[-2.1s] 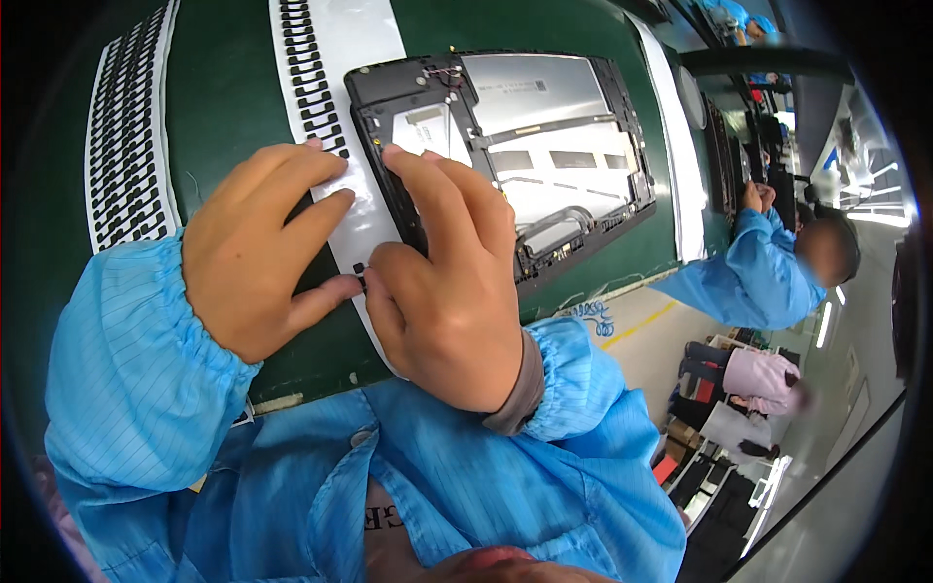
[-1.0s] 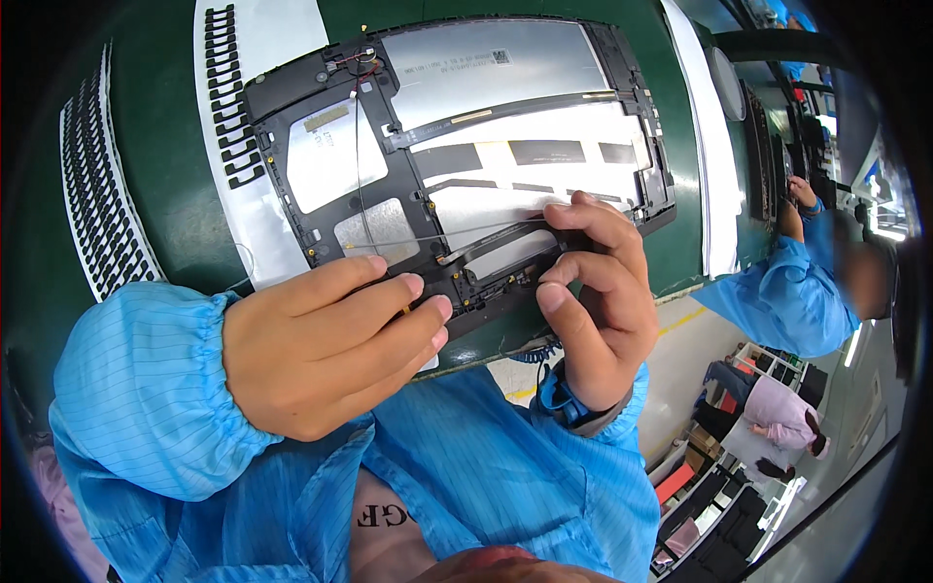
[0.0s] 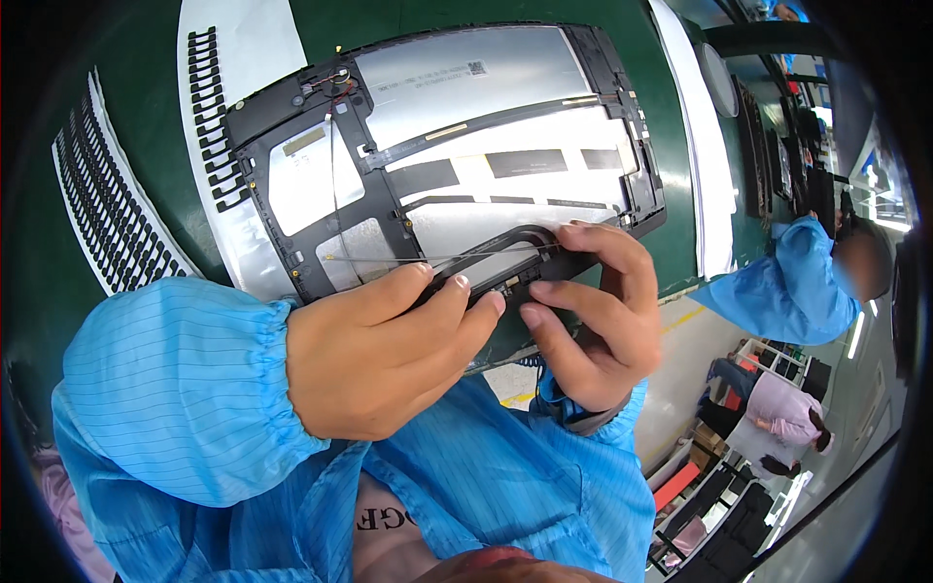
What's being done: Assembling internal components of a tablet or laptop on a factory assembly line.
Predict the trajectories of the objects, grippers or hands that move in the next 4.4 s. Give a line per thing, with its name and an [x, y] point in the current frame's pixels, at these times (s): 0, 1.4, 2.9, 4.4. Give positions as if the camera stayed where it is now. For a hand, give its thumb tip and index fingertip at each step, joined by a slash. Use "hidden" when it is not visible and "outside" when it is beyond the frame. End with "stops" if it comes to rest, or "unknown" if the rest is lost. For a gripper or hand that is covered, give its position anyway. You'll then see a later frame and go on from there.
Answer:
open black tablet chassis: [445, 178] [440, 218] [448, 157] [447, 163]
mostly used white sticker sheet: [230, 160] [315, 181] [230, 155] [230, 155]
left hand: [422, 351]/[455, 323] [253, 145]/[230, 62] [453, 335]/[515, 288] [501, 310]/[545, 275]
right hand: [536, 305]/[549, 288] [234, 29]/[260, 20] [602, 255]/[605, 245] [621, 263]/[632, 244]

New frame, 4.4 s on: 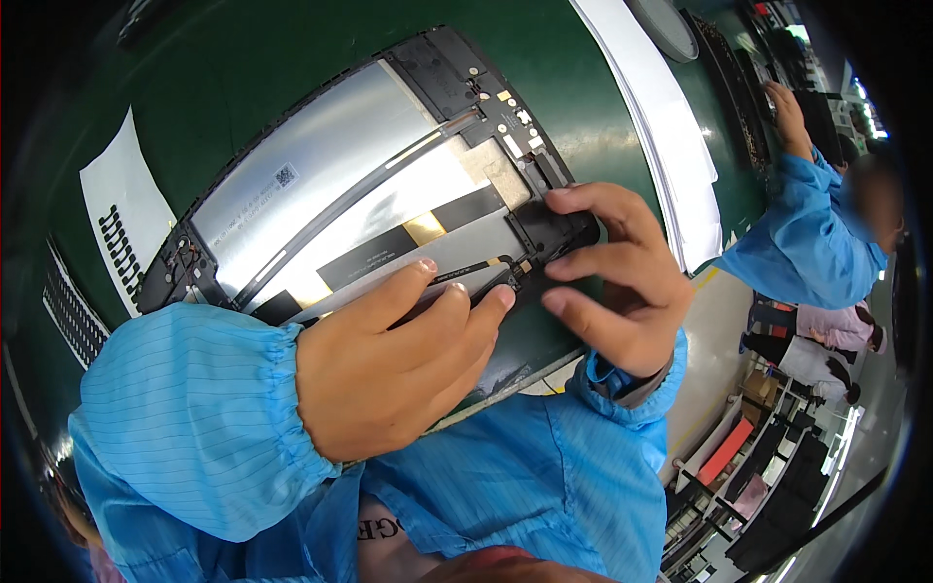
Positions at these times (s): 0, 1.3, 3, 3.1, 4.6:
open black tablet chassis: [372, 222] [389, 195] hidden hidden hidden
open black tablet chassis: hidden hidden [138, 30] [139, 26] [295, 295]
mostly used white sticker sheet: [128, 222] [128, 222] [128, 222] [128, 222] [211, 329]
left hand: [434, 371]/[471, 330] [270, 418]/[228, 359] unknown
right hand: [556, 298]/[561, 277] [549, 86]/[535, 80] outside outside [280, 416]/[267, 411]

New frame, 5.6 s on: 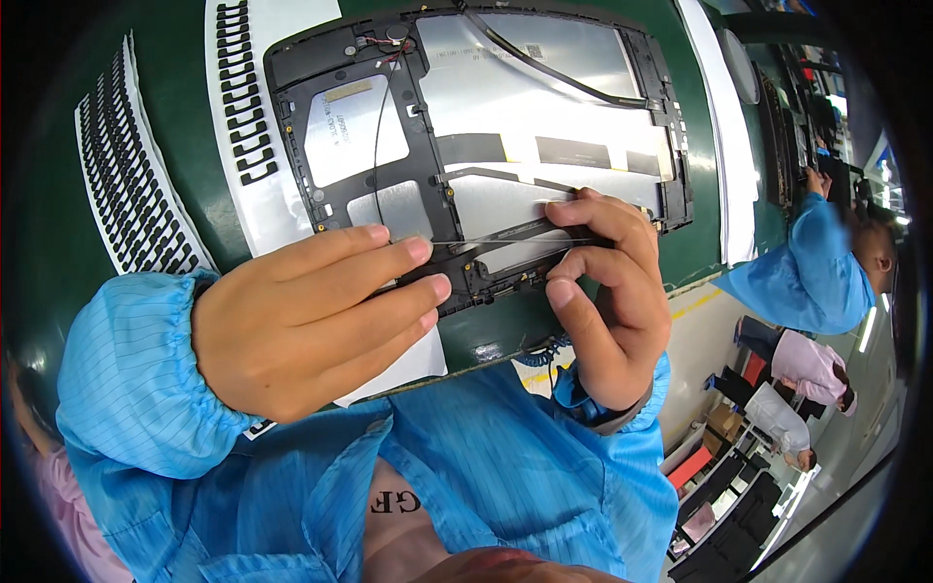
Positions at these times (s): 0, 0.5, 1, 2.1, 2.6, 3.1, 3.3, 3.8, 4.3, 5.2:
open black tablet chassis: [481, 153] [489, 155] [493, 154] [528, 139] [528, 139] [528, 139] [524, 141] [494, 146] [505, 148] [519, 139]
full sheet of black stickers: [131, 197] [131, 197] [131, 197] [131, 197] [131, 197] [131, 197] [146, 103] [175, 181] [97, 199] [97, 199]
mostly used white sticker sheet: [262, 160] [262, 160] [262, 160] [293, 183] [271, 98] [272, 164] stops
left hand: [370, 338]/[403, 307] [443, 336]/[482, 305] [442, 327]/[486, 299] [272, 285]/[280, 224] [255, 285]/[270, 227] [276, 334]/[314, 274] [354, 353]/[438, 292] [228, 328]/[161, 227] [282, 338]/[308, 201] [514, 293]/[558, 259]
right hand: [554, 288]/[563, 274] [556, 280]/[572, 270] [555, 295]/[563, 276] [316, 196]/[314, 173] [260, 173]/[268, 144] [688, 261]/[691, 259] [659, 247]/[661, 243] [650, 248]/[650, 242] [632, 236]/[636, 229] [629, 241]/[634, 233]

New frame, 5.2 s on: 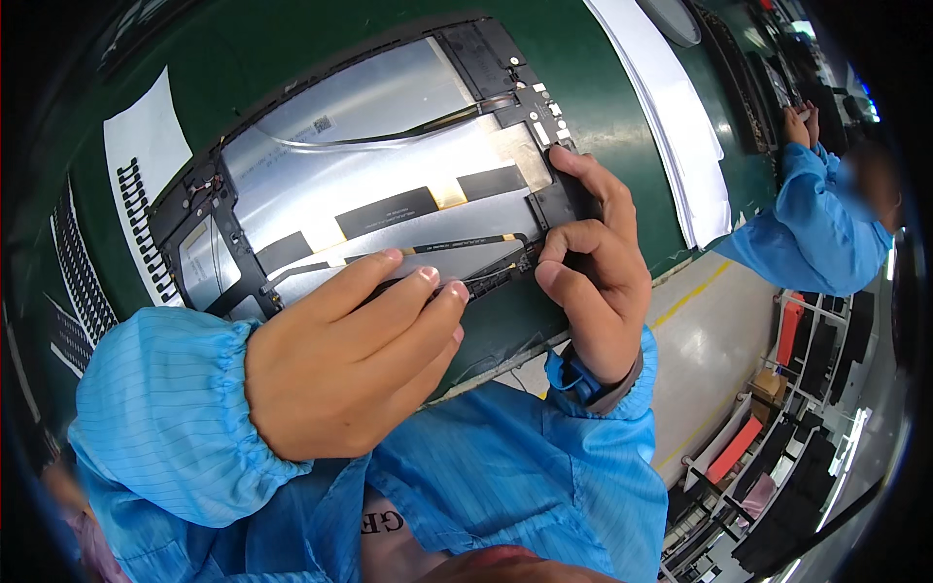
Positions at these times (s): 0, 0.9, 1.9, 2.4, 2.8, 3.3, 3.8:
open black tablet chassis: [372, 211] [381, 197] [352, 211] [416, 32] hidden hidden hidden
open black tablet chassis: outside outside outside outside outside outside [72, 100]
left hand: [403, 367]/[443, 323] [452, 340]/[481, 303] [257, 388]/[193, 302] [257, 393]/[106, 300] unknown
right hand: [543, 272]/[546, 262] [538, 276]/[541, 253] [563, 117]/[563, 70] [710, 39]/[642, 11] unknown

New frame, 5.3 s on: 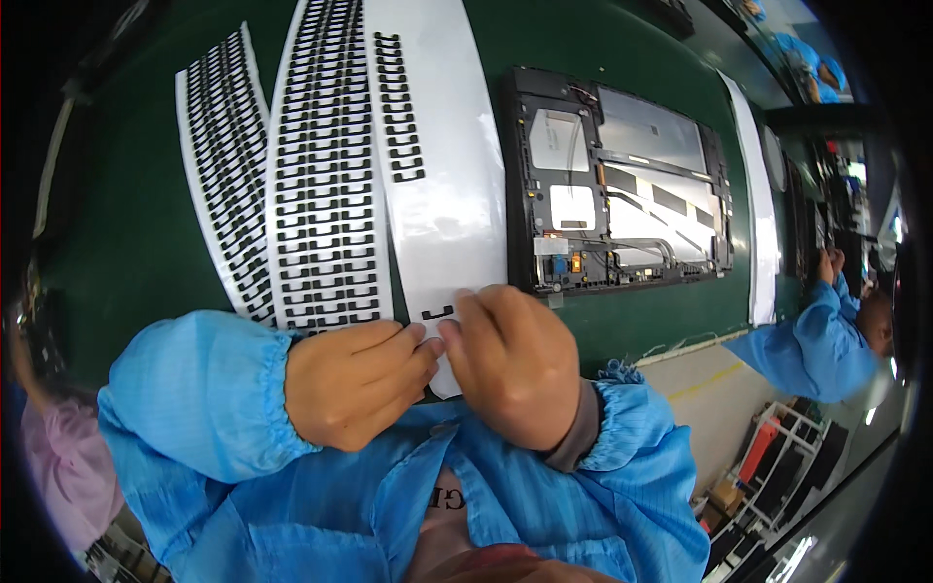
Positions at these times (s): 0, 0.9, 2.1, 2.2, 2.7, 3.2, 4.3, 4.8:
open black tablet chassis: [620, 187] [638, 192] [612, 192] [610, 190] [606, 196] [616, 184] [670, 189] [670, 189]
mostly used white sticker sheet: [440, 182] [441, 126] [441, 126] [441, 126] [441, 126] [441, 126] [437, 205] [426, 217]
left hand: [401, 383]/[420, 364] [534, 327]/[569, 302] [564, 319]/[583, 304] [564, 319]/[581, 305] [562, 329]/[574, 314] [574, 325]/[604, 295] [370, 149]/[390, 83] [347, 146]/[377, 83]
right hand: [460, 332]/[459, 309] [648, 299]/[657, 289] [641, 308]/[653, 288] [636, 307]/[648, 286] [632, 306]/[649, 287] [643, 306]/[648, 292] [375, 53]/[389, 46] outside/[408, 7]

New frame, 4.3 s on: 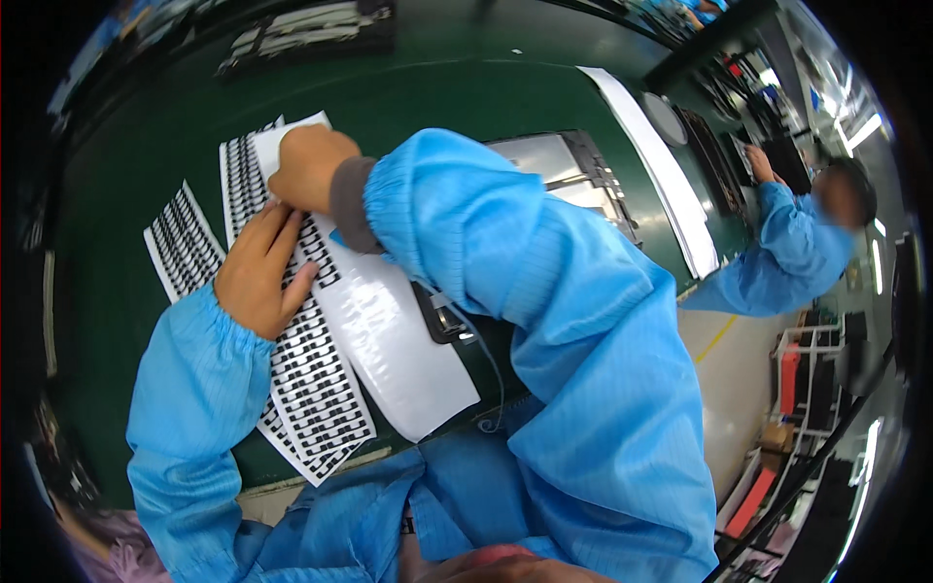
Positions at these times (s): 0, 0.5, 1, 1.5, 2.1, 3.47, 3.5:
open black tablet chassis: [554, 197] [554, 197] [517, 239] [489, 242] [485, 241] [495, 234] [502, 236]
mostly used white sticker sheet: [364, 299] [362, 310] [371, 199] stops
left hand: [299, 270]/[295, 212] [282, 273]/[285, 215] [455, 338]/[507, 269] [539, 331]/[558, 304] [573, 309]/[584, 286] [384, 359]/[368, 290] [396, 356]/[380, 287]
right hand: [278, 188]/[288, 177] [271, 147]/[285, 146] [657, 267]/[655, 265] [615, 277]/[617, 271] [612, 275]/[617, 268] [612, 198]/[601, 186] [616, 196]/[600, 188]

